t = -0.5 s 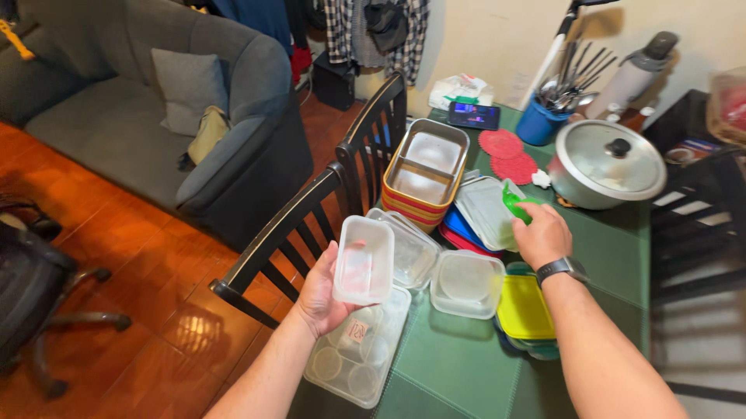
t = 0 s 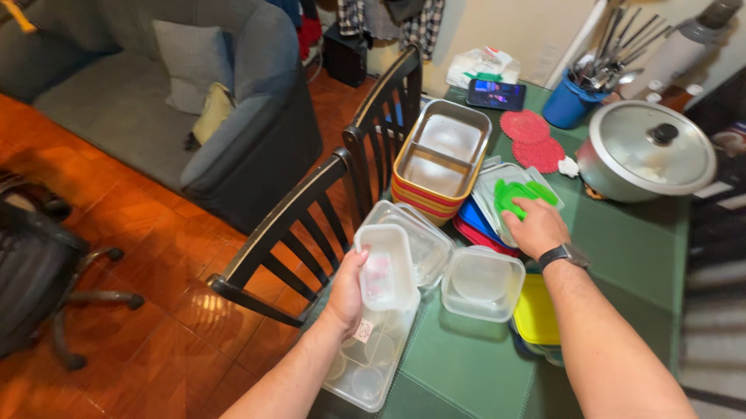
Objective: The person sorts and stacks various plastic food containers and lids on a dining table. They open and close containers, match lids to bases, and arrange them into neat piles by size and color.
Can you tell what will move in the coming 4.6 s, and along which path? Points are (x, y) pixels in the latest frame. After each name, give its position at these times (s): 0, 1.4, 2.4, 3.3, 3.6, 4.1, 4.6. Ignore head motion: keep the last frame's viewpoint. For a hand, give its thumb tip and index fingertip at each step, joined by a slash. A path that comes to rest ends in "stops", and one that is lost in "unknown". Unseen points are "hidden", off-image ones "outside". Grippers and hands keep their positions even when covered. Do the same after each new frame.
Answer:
small white rectangular plastic container: (385, 267) (404, 279) stops
small green clip lid: (521, 196) (535, 237) stops
clear clip lid with blue rim: hidden outside (469, 367) outside outside outside outside
left hand: (362, 251)/(376, 243) outside (412, 360)/(401, 338) outside/(430, 383) outside/(432, 390) (432, 414)/(401, 412) (421, 386)/(413, 388)
right hand: (506, 215)/(515, 202) outside (543, 385)/(532, 364) outside/(487, 405) outside/(508, 414) outside outside/(491, 387)

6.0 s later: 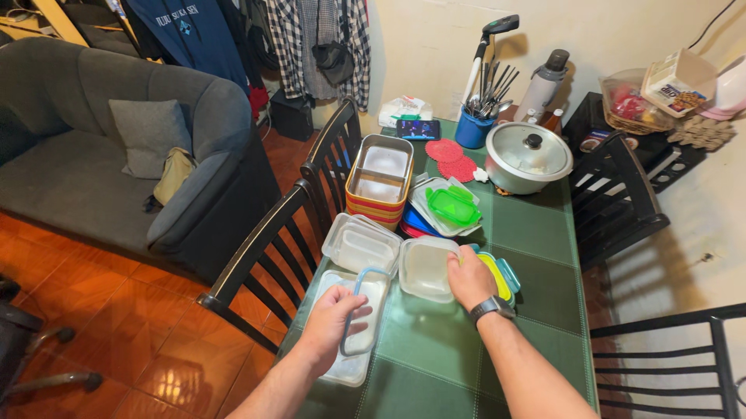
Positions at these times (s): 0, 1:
clear clip lid with blue rim: (365, 311) (373, 287)
translucent square plastic container: (429, 269) (419, 314)
left hand: (361, 297)/(353, 302) (371, 274)/(367, 274)
right hand: (451, 255)/(459, 257) (420, 385)/(411, 365)

